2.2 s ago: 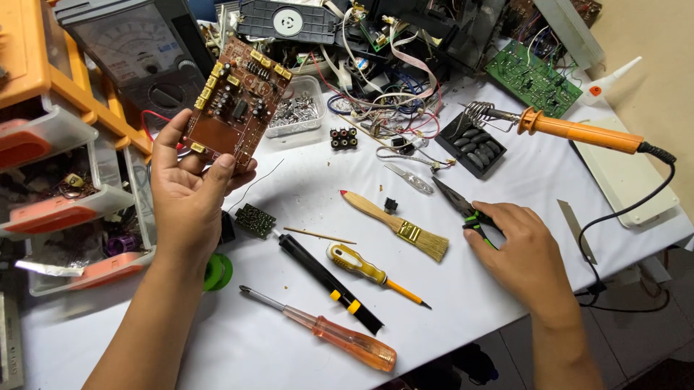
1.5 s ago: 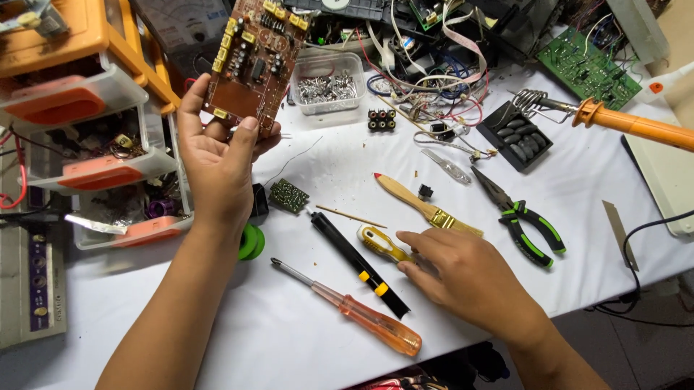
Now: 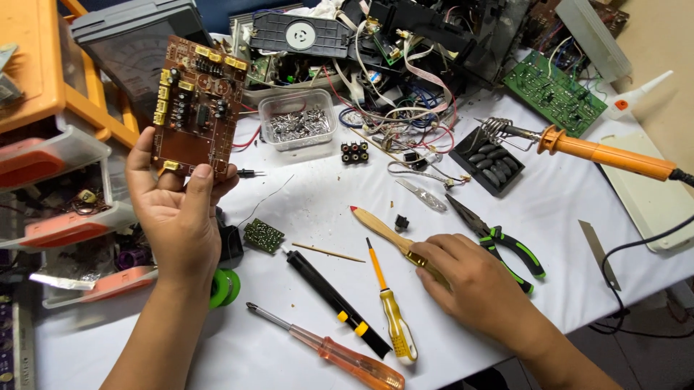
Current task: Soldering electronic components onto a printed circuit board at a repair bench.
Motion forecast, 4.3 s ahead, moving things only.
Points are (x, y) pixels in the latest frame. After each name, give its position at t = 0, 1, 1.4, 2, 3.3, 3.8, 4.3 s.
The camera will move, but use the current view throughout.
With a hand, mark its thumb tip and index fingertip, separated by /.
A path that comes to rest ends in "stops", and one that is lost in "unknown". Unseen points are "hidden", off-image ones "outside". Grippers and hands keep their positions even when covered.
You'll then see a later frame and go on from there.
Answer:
brown and green circuit board: (198, 108) outside (37, 350) (137, 276) (261, 181) (253, 190) (238, 203)
wooden paintbrush: (401, 245) (406, 279) (407, 304) hidden hidden hidden hidden
small black component: hidden (197, 208) (197, 208) (220, 179) (309, 231) (297, 239) (298, 240)
left hand: (202, 167)/(152, 133) (10, 324)/outside outside (127, 346)/(71, 297) (241, 243)/(210, 198) (261, 253)/(226, 224) (262, 257)/(229, 218)
right hand: (420, 270)/(413, 249) (416, 302)/(417, 282) (269, 219)/(255, 209) (231, 184)/(228, 178) (321, 235)/(315, 214) (310, 244)/(304, 227) (308, 244)/(301, 225)

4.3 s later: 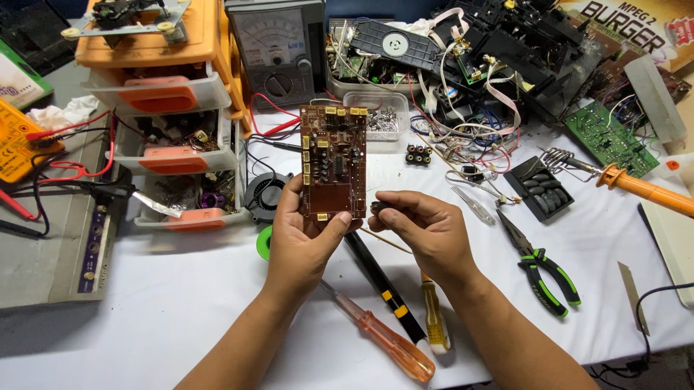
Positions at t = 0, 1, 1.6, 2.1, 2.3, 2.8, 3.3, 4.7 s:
brown and green circuit board: (334, 165) (339, 169) (340, 170) (342, 170) (343, 171) (346, 168) (348, 171) (377, 199)
small black component: (378, 207) (374, 209) (377, 208) (378, 207) (377, 208) (377, 211) (390, 204) (436, 184)
left hand: (345, 215)/(321, 177) (358, 223)/(330, 180) (355, 222)/(330, 180) (357, 222)/(331, 181) (356, 224)/(330, 181) (356, 224)/(333, 182) (354, 219)/(336, 181) (374, 241)/(361, 202)
right hand: (384, 214)/(379, 197) (383, 212)/(379, 198) (385, 212)/(380, 197) (385, 212)/(382, 197) (384, 212)/(382, 197) (388, 219)/(388, 203) (395, 213)/(394, 196) (434, 198)/(441, 183)

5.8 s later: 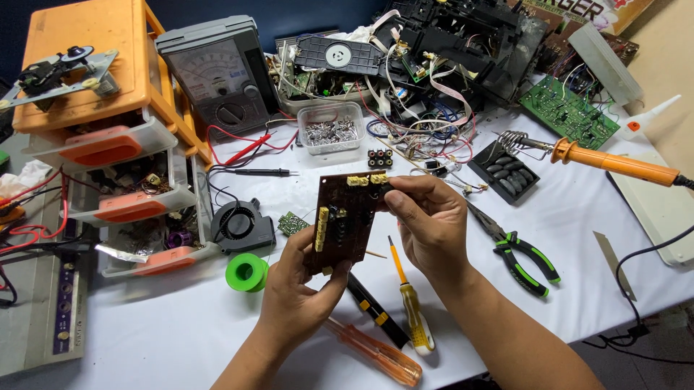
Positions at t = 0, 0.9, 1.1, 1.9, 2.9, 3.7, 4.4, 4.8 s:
brown and green circuit board: (347, 220) (350, 222) (351, 222) (326, 244) (325, 221) (300, 205) (316, 214) (318, 219)
small black component: (378, 193) (380, 197) (382, 199) (338, 250) hidden hidden hidden hidden
left hand: (347, 266)/(329, 229) (348, 269)/(332, 232) (350, 269)/(334, 231) (329, 261)/(320, 232) (311, 263)/(306, 258) (274, 238)/(252, 231) (266, 222)/(264, 207) (263, 219)/(270, 211)
right hand: (392, 196)/(394, 185) (394, 197)/(389, 181) (392, 199)/(388, 183) (339, 258)/(343, 238) (337, 240)/(336, 231) (351, 225)/(368, 173) (359, 211)/(358, 177) (356, 216)/(353, 182)

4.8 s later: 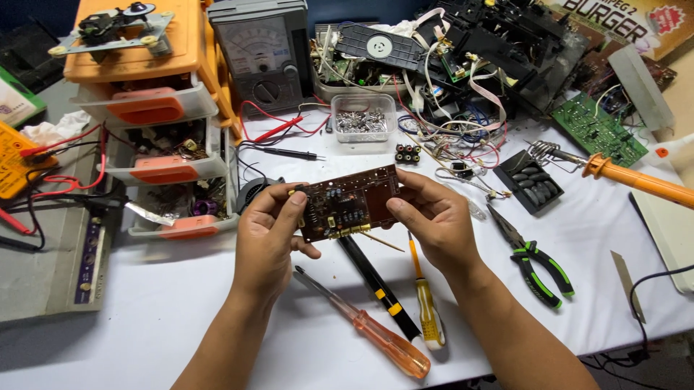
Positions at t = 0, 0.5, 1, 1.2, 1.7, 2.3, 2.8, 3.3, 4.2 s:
brown and green circuit board: (349, 203) (349, 207) (344, 209) (343, 210) (353, 201) (365, 193) (397, 157) (393, 157) (406, 153)
small black component: hidden hidden hidden hidden (308, 191) (344, 191) (370, 191) (366, 191) (376, 182)
thin solder wire: (347, 192) (347, 192) (347, 192) (347, 192) (347, 192) (347, 192) (347, 192) (347, 192) (362, 202)
left hand: (295, 197)/(301, 190) (298, 195)/(303, 192) (295, 194)/(300, 195) (293, 194)/(302, 191) (307, 202)/(312, 187) (349, 230)/(364, 225) (330, 217)/(333, 189) (333, 221)/(336, 194) (344, 219)/(347, 189)
right hand: (389, 204)/(389, 171) (400, 192)/(388, 172) (397, 195)/(384, 179) (396, 194)/(385, 179) (402, 191)/(397, 181) (399, 186)/(392, 178) (437, 160)/(440, 143) (430, 163)/(434, 145) (444, 159)/(442, 141)

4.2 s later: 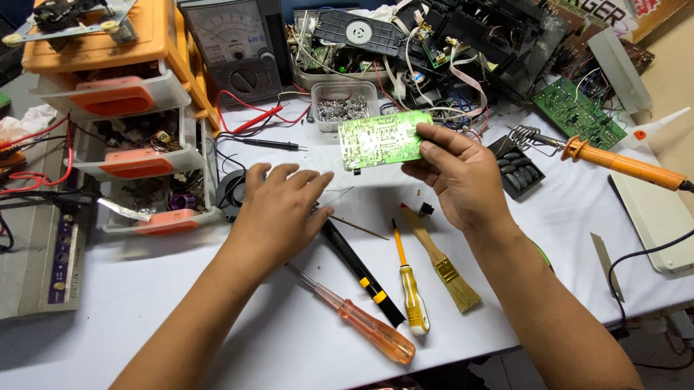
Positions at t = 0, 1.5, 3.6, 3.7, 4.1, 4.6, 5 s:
brown and green circuit board: (385, 140) (357, 158) (351, 160) (351, 160) (352, 155) (351, 152) (343, 150)
orange soldering iron: (614, 161) (614, 161) hidden hidden (540, 131) (515, 148) (515, 149)
left hand: (325, 209)/(328, 179) (296, 148)/(304, 142) (302, 167)/(298, 169) (304, 170)/(301, 171) (325, 185)/(331, 176) (326, 180)/(328, 178) (324, 178)/(323, 177)
right hand: (424, 145)/(422, 128) (386, 168)/(385, 147) unknown

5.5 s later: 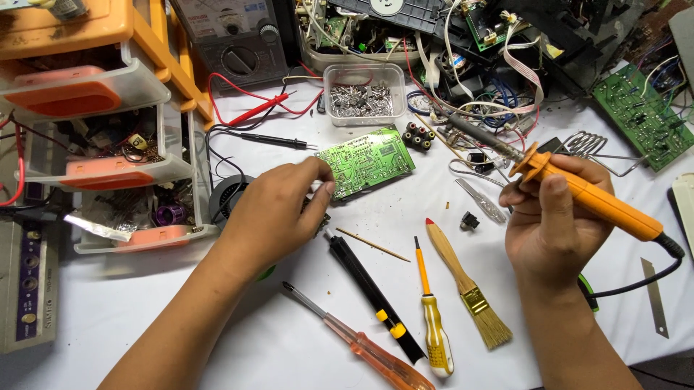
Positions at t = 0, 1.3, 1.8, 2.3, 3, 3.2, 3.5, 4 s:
orange soldering iron: (575, 187) (464, 206) stops
left hand: (328, 190)/(326, 185) (319, 191)/(309, 191) stops
right hand: (555, 176)/(560, 163) (435, 204)/(440, 197) stops

